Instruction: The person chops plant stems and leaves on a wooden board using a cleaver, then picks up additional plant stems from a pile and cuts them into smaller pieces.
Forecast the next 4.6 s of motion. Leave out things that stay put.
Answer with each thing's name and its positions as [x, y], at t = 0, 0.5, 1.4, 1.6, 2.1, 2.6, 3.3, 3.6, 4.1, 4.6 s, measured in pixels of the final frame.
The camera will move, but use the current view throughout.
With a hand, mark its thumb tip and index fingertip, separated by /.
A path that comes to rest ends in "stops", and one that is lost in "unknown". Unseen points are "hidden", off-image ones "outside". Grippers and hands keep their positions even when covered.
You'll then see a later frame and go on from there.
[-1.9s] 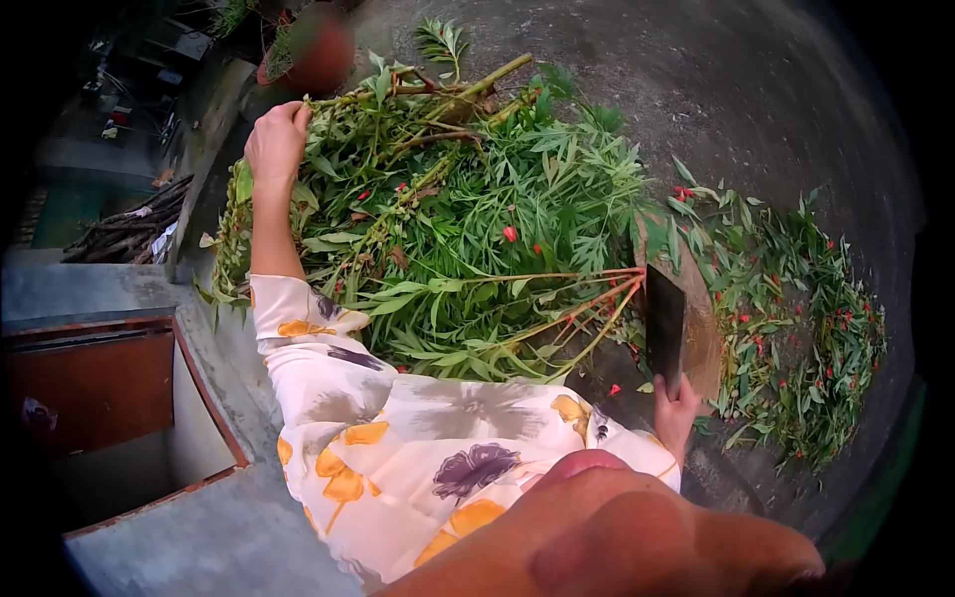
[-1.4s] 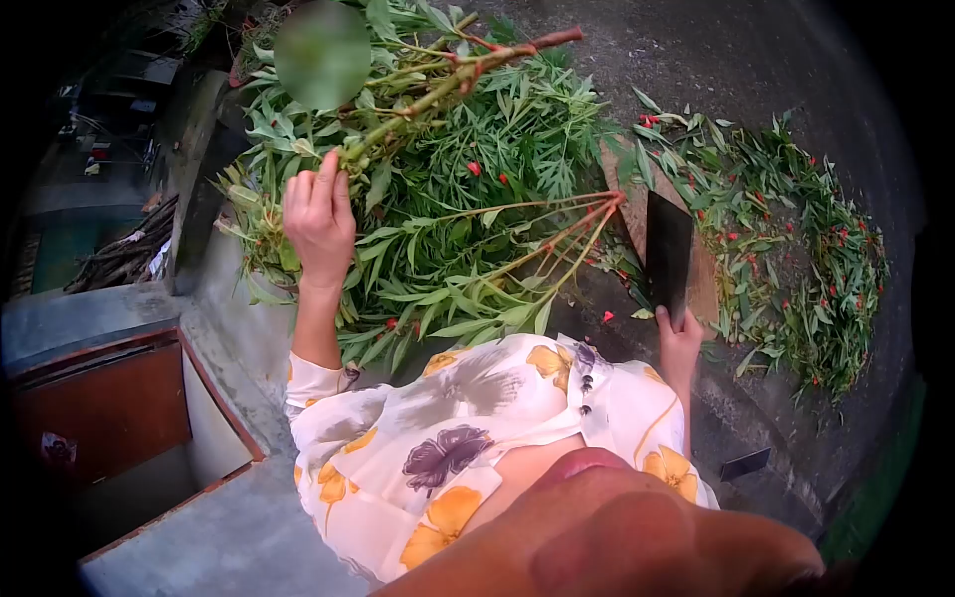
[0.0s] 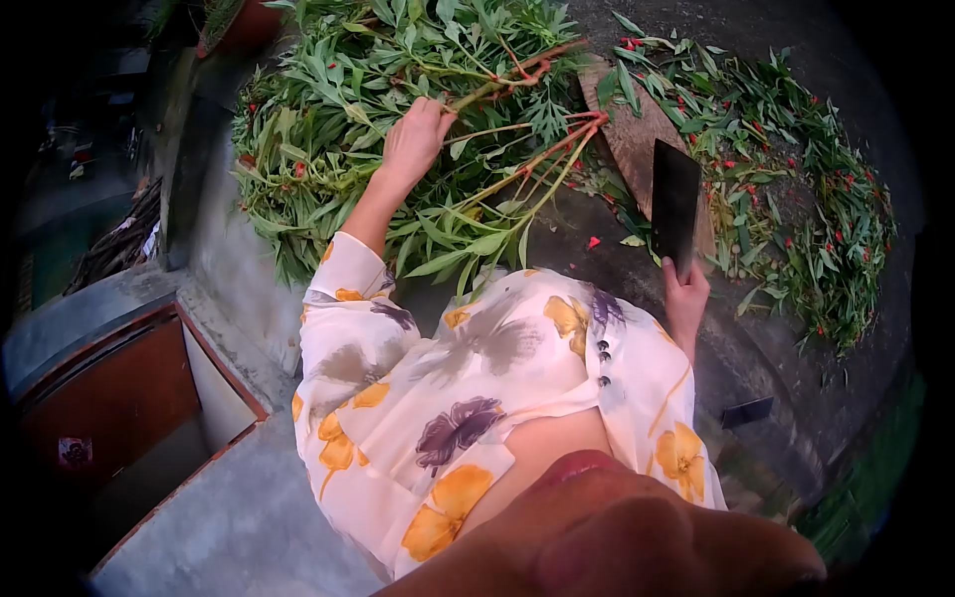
metal cleaver: [675, 201] [684, 211] [678, 210] [675, 212] [691, 231] [722, 247] [696, 246] [694, 239] [693, 231] [702, 236]
branching leafy plant stem: [489, 191] [489, 191] [489, 191] [489, 191] [525, 171] [571, 198] [587, 185] [585, 184] [590, 188] [588, 192]
bunch of thin leafy shoots: [480, 134] [480, 134] [480, 134] [480, 134] [493, 136] [567, 172] [589, 147] [586, 147] [589, 158] [594, 156]
left hand: [453, 112]/[436, 110] [447, 115]/[429, 115] [408, 73]/[477, 73] [435, 77]/[487, 83] [568, 174]/[545, 151] [601, 215]/[604, 208] [617, 196]/[611, 188] [611, 195]/[612, 189] [616, 200]/[619, 194] [614, 199]/[621, 193]
right hand: [666, 255]/[671, 262] [672, 260]/[675, 270] [666, 260]/[669, 268] [666, 264]/[669, 270] [678, 275]/[679, 280] [707, 290]/[707, 298] [733, 285]/[730, 273] [742, 274]/[740, 257] [742, 252]/[736, 241] [743, 266]/[742, 258]

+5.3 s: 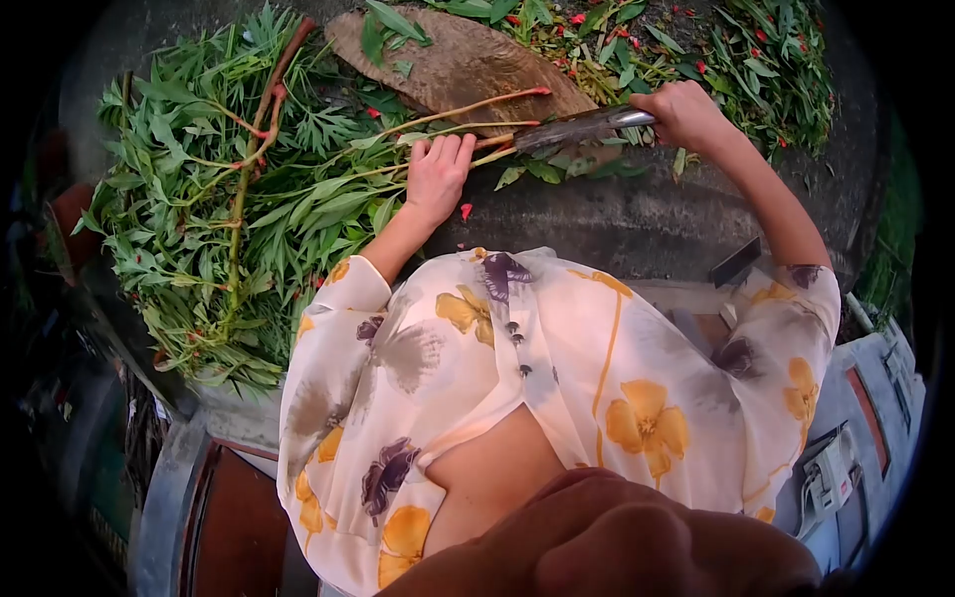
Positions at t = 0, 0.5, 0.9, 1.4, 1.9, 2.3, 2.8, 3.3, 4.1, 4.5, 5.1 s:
metal cleaver: [575, 130] [581, 126] [596, 120] [581, 138] [574, 126] [573, 122] [565, 115] [570, 141] [544, 111] [542, 100] [559, 74]
left hand: [461, 156]/[470, 132] [464, 156]/[469, 132] [483, 143]/[470, 153] [483, 140]/[465, 152] [477, 141]/[446, 141] [468, 172]/[463, 149] [458, 150]/[467, 134] [469, 138]/[452, 148] [446, 136]/[429, 129] [443, 161]/[443, 147] [447, 160]/[448, 145]
right hand: [656, 115]/[644, 105] [646, 120]/[638, 112] [643, 154]/[649, 150] [659, 131]/[650, 121] [652, 112]/[638, 100] [653, 103]/[628, 85] [640, 98]/[624, 89] [649, 132]/[639, 122] [622, 83]/[605, 77] [610, 70]/[594, 67] [616, 104]/[611, 90]

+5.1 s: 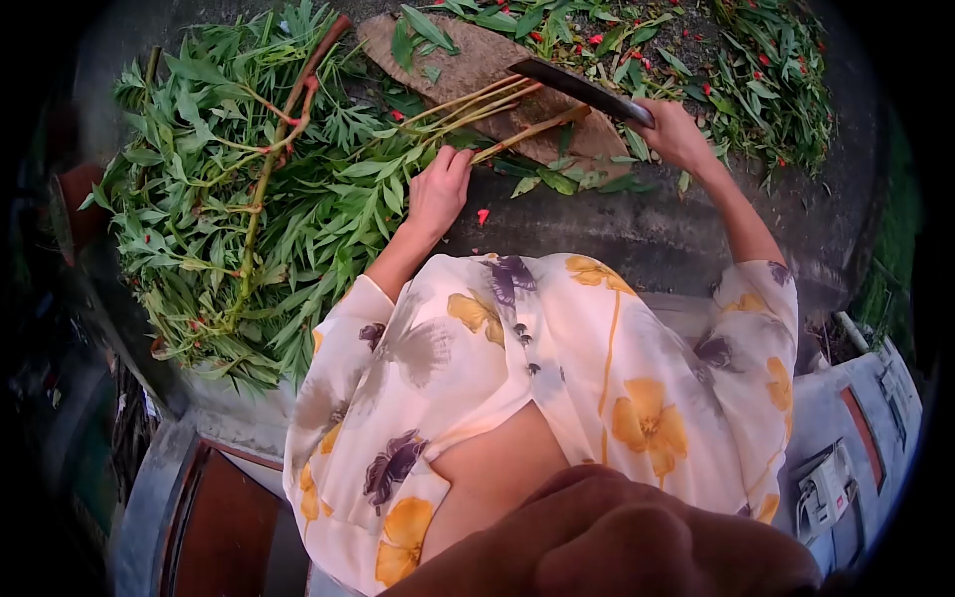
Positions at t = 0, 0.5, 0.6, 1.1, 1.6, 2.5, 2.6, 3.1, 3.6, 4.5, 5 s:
metal cleaver: [579, 90] [581, 151] [574, 153] [581, 149] [596, 133] [558, 153] [558, 150] [546, 133] [581, 143] [563, 140] [562, 139]
branching leafy plant stem: [445, 172] [461, 171] [462, 172] [471, 180] [467, 176] [480, 151] stops
bunch of thin leafy shoots: [422, 122] [422, 122] [422, 122] [422, 122] [422, 122] [422, 122] [422, 122] [422, 122] [422, 122] [461, 105] [395, 65]
left hand: [468, 165]/[471, 151] [477, 164]/[482, 149] [477, 164]/[482, 150] [484, 172]/[491, 155] [495, 157]/[490, 146] [513, 140]/[498, 142] [509, 141]/[488, 132] [488, 149]/[483, 147] [504, 153]/[491, 148] [489, 119]/[478, 114] [392, 75]/[390, 70]
right hand: [630, 119]/[626, 107] [614, 196]/[616, 187] [615, 199]/[618, 187] [619, 200]/[619, 190] [609, 186]/[616, 183] [609, 200]/[610, 188] [610, 197]/[609, 184] [599, 180]/[594, 169] [596, 198]/[604, 197] [583, 194]/[588, 187] [583, 191]/[589, 185]

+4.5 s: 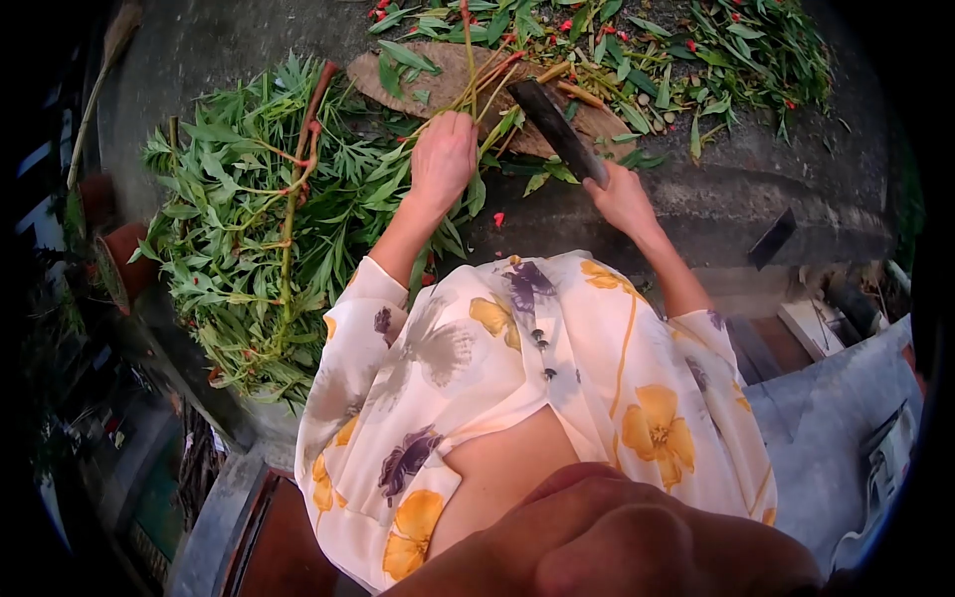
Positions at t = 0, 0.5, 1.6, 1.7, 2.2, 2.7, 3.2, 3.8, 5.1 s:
metal cleaver: [555, 130] [555, 129] [566, 127] [571, 127] [565, 118] [571, 126] [562, 113] [564, 120] [587, 116]
branching leafy plant stem: [476, 161] [476, 161] [467, 148] [469, 146] [466, 144] [464, 142] [464, 145] [456, 147] [447, 142]
bunch of thin leafy shoots: [448, 119] [385, 96] [379, 117] stops
left hand: [476, 126]/[465, 124] [385, 106]/[382, 102] [481, 143]/[468, 147] [480, 140]/[465, 144] [478, 139]/[465, 141] [478, 137]/[464, 141] [478, 135]/[465, 139] [469, 139]/[459, 147] [479, 155]/[472, 155]
right hand: [586, 178]/[593, 171] [587, 176]/[593, 169] [635, 140]/[625, 128] [639, 139]/[629, 126] [641, 104]/[620, 93] [649, 125]/[635, 109] [641, 104]/[627, 96] [637, 118]/[622, 106] [617, 165]/[625, 162]

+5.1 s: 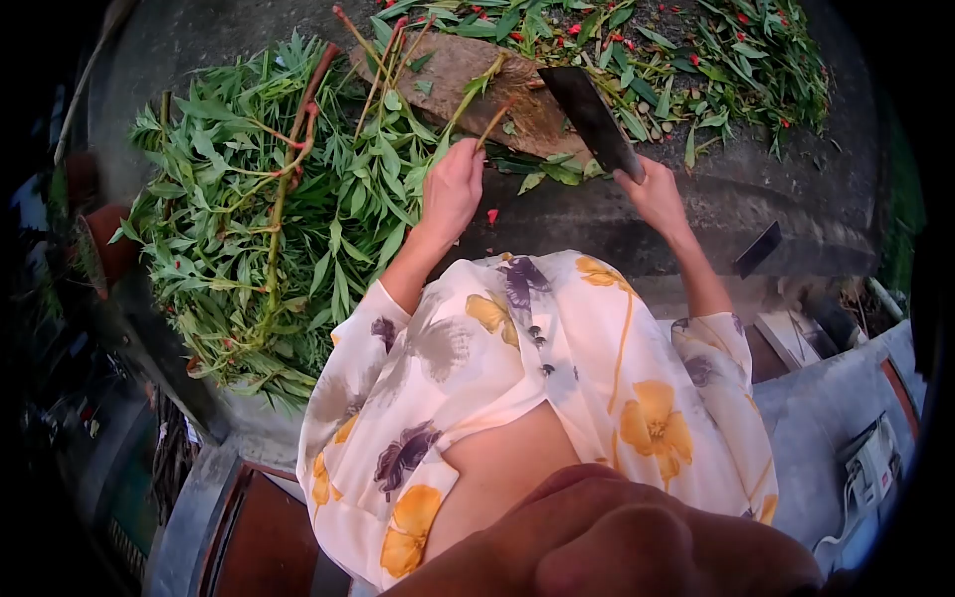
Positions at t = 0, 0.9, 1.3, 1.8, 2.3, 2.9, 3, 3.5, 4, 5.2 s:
metal cleaver: [589, 119] [527, 127] [510, 117] [549, 126] [640, 135] [631, 131] [612, 129] [559, 138] [570, 109] [543, 145]
branching leafy plant stem: [451, 134] [456, 145] [456, 148] [418, 126] [440, 131] stops
short orange-brown stem piece: [582, 100] [582, 100] [582, 100] [582, 100] [582, 100] [569, 114] [536, 124] [536, 128] stops
short yellow-green stem piece: [555, 81] [555, 81] [555, 81] [555, 81] [547, 69] [496, 66] stops
left hand: [481, 149]/[474, 149] [467, 133]/[458, 127] [469, 137]/[463, 134] [432, 105]/[409, 88] [539, 79]/[533, 69] [555, 119]/[563, 103] [524, 125]/[535, 108] [528, 138]/[536, 129] [536, 131]/[538, 116] [525, 143]/[533, 133]
right hand: [616, 169]/[623, 167] [574, 168]/[579, 157] [575, 147]/[574, 140] [584, 175]/[593, 177] [635, 188]/[639, 195] [632, 184]/[636, 190] [622, 182]/[627, 183] [596, 169]/[597, 165] [597, 160]/[603, 159] [603, 191]/[604, 177]

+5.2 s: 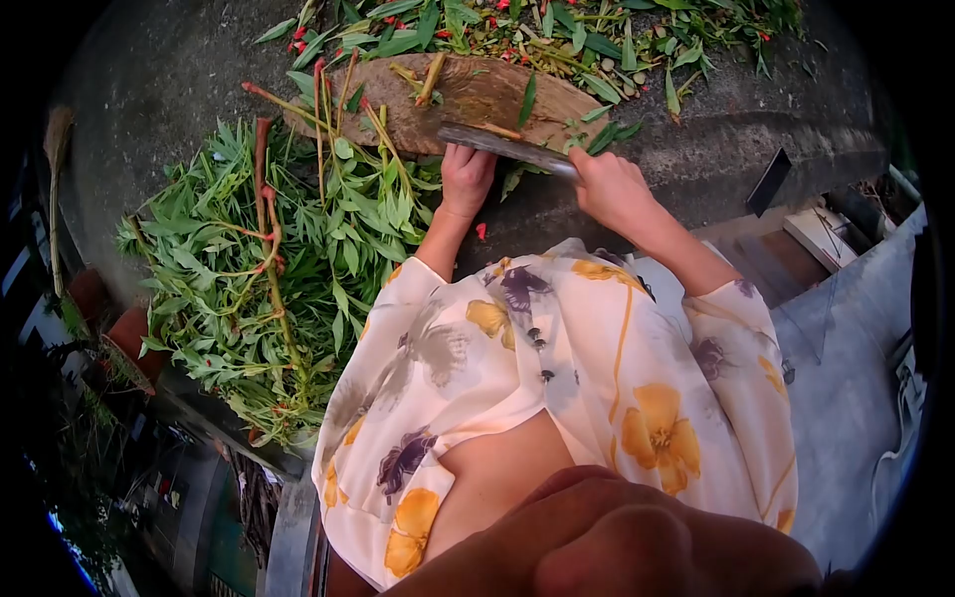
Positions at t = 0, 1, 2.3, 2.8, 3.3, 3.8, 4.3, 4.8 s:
metal cleaver: [507, 148] [523, 100] [517, 145] [505, 138] [537, 94] [514, 134] stops
right hand: [585, 180]/[582, 163] [567, 152]/[572, 148] [597, 169]/[586, 152] [590, 156]/[582, 146] [579, 140]/[593, 139] [579, 156]/[577, 148] [582, 155]/[573, 140] [584, 149]/[579, 139]

